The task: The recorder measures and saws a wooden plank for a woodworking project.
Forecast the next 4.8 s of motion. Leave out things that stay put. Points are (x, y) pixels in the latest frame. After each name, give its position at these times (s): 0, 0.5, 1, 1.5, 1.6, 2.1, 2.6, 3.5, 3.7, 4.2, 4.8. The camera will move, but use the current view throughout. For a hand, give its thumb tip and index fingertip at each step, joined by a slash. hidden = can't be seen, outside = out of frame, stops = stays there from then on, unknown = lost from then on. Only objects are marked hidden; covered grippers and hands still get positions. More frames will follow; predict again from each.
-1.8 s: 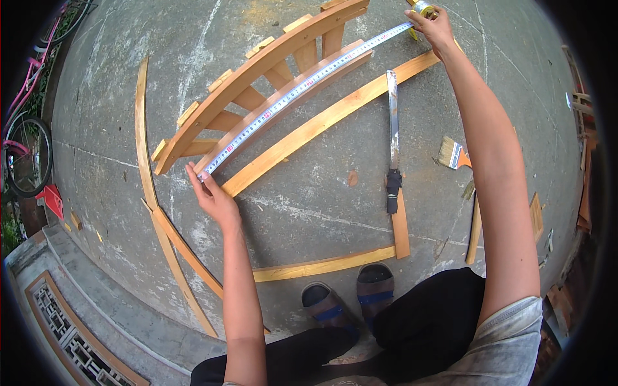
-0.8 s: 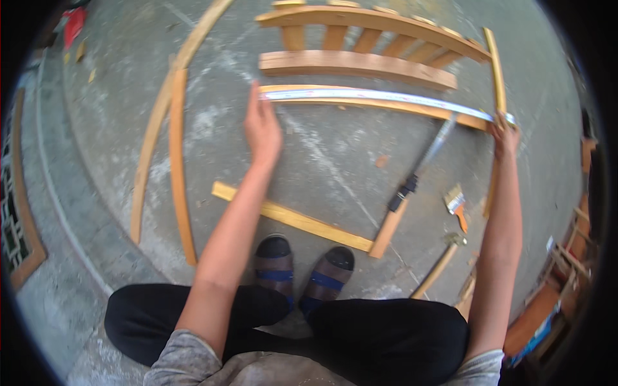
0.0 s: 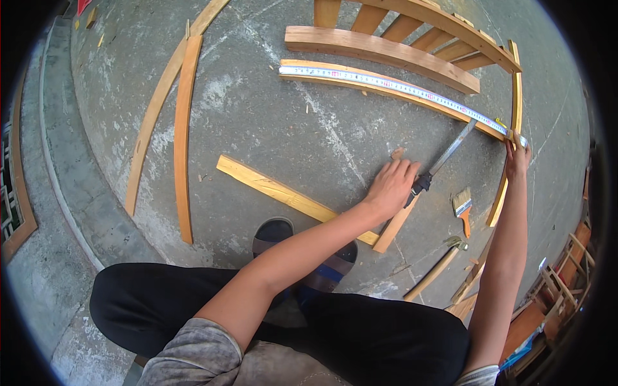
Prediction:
saw blade with black wrapped handle: (441, 161) (441, 161) (447, 180) (440, 199) (440, 199) (440, 199) (440, 199) (440, 199) (440, 199) (436, 200) (516, 215)
left hand: (414, 184)/(417, 160) (424, 185)/(425, 152) (429, 209)/(443, 183) (457, 159)/(471, 137) (454, 156)/(472, 133) (452, 153)/(473, 127) (472, 118)/(478, 99) (471, 113)/(473, 95) (473, 115)/(475, 97) stops
right hand: (518, 131)/(524, 139) (515, 130)/(519, 136) (518, 131)/(528, 143) (517, 140)/(525, 148) (513, 141)/(523, 150) (515, 139)/(529, 145) (515, 137)/(529, 142) (507, 137)/(533, 153) (507, 149)/(530, 167) (410, 213)/(412, 232) (489, 204)/(488, 207)

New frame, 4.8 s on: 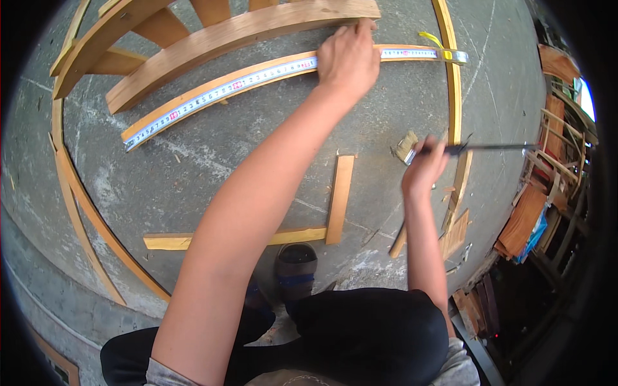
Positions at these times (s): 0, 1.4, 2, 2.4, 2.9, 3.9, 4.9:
saw blade with black wrapped handle: (478, 148) (505, 51) (489, 99) (408, 110) (411, 105) (396, 143) (399, 90)
left hand: (381, 50)/(374, 28) (378, 51)/(368, 27) (373, 49)/(365, 26) (374, 50)/(370, 34) (376, 50)/(373, 45) (375, 51)/(367, 41) (379, 54)/(367, 42)
right hand: (439, 140)/(438, 143) (447, 51)/(465, 60) (468, 113)/(447, 116) (421, 169)/(425, 148) (427, 172)/(430, 140) (397, 176)/(402, 141) (407, 164)/(409, 128)

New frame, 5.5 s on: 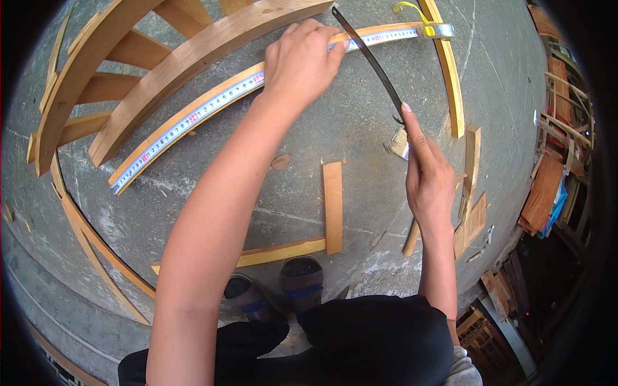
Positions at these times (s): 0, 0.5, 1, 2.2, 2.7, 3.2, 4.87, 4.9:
yellow tape measure: (437, 31) (418, 58) stops
saw blade with black wrapped handle: (380, 73) (384, 77) (380, 80) (375, 77) (375, 87) (372, 79) (353, 33) (352, 29)
long light wooden plank: (246, 79) (253, 79) (247, 86) (250, 89) (248, 93) (250, 97) stops
left hand: (346, 44)/(336, 33) (359, 78)/(342, 40) (342, 58)/(328, 37) (340, 59)/(329, 40) (338, 66)/(328, 45) (339, 67)/(329, 47) stops
right hand: (416, 151)/(409, 111) (420, 154)/(415, 114) (417, 162)/(411, 123) (410, 166)/(407, 122) (409, 181)/(406, 136) (403, 162)/(399, 120) (378, 117)/(375, 70) (379, 114)/(376, 67)

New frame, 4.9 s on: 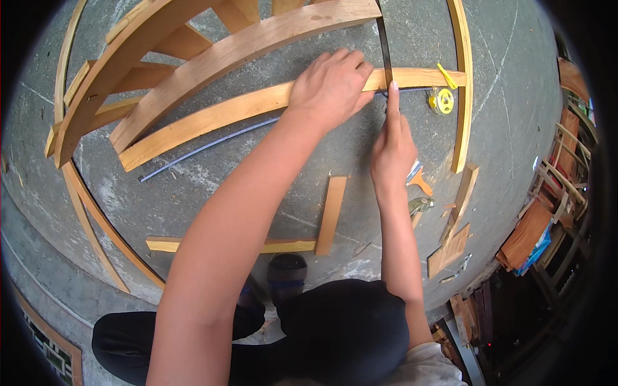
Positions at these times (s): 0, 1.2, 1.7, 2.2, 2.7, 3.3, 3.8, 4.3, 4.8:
saw blade with black wrapped handle: (386, 56) (389, 93) (385, 63) (376, 44) (389, 105) (389, 76) (394, 108) (414, 112) (392, 106)
right hand: (390, 140)/(399, 99) (386, 165)/(399, 133) (392, 146)/(399, 110) (387, 120)/(397, 89) (386, 149)/(385, 154) (389, 131)/(387, 136) (396, 153)/(393, 158) (407, 162)/(399, 159) (394, 157)/(395, 159)

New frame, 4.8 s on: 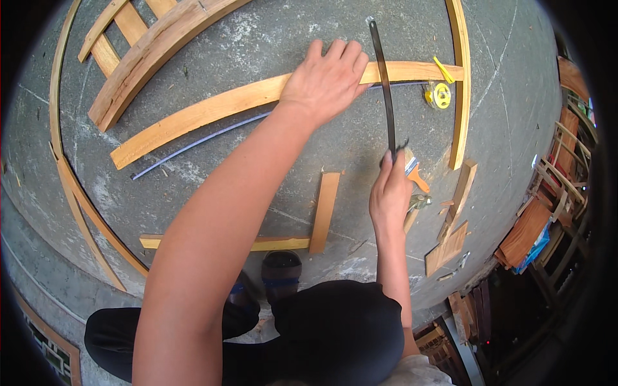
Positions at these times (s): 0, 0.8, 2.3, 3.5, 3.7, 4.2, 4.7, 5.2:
saw blade with black wrapped handle: (388, 99) (383, 86) (380, 72) (380, 62) (390, 82) (383, 67) (387, 98) (382, 51)
long light wooden plank: (268, 91) (271, 97) (261, 97) (263, 98) (266, 97) (261, 97) (256, 98) (256, 97)
left hand: (365, 85)/(352, 61) (349, 89)/(338, 68) (350, 90)/(341, 71) (349, 87)/(342, 69) (354, 88)/(344, 71) (353, 88)/(344, 68) stops
right hand: (391, 152)/(392, 154) (386, 141)/(389, 139) (389, 128)/(394, 127) (389, 111)/(393, 108) (391, 132)/(394, 127) (385, 121)/(388, 120) (394, 151)/(397, 148) (383, 102)/(382, 109)

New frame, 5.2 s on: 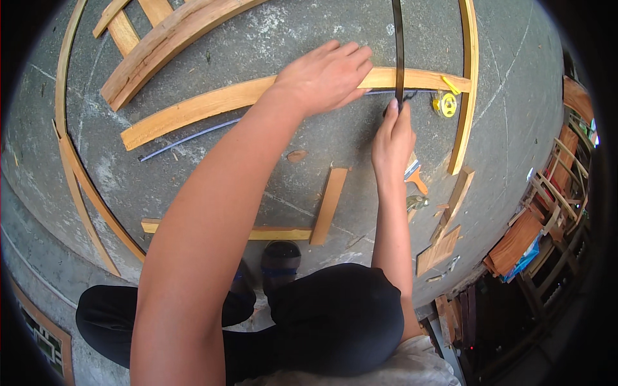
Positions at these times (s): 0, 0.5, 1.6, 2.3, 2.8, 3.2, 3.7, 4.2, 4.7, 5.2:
saw blade with black wrapped handle: (401, 58) (405, 55) (401, 81) (398, 94) (399, 90) (402, 97) (400, 57) (396, 84) (398, 72) (400, 75)
right hand: (397, 106)/(394, 113) (396, 104)/(397, 106) (397, 126)/(395, 131) (393, 138)/(392, 141) (393, 135)/(393, 135) (393, 139)/(391, 144) (392, 109)/(394, 111) (391, 130)/(390, 131) (395, 119)/(395, 121) (393, 124)/(393, 126)

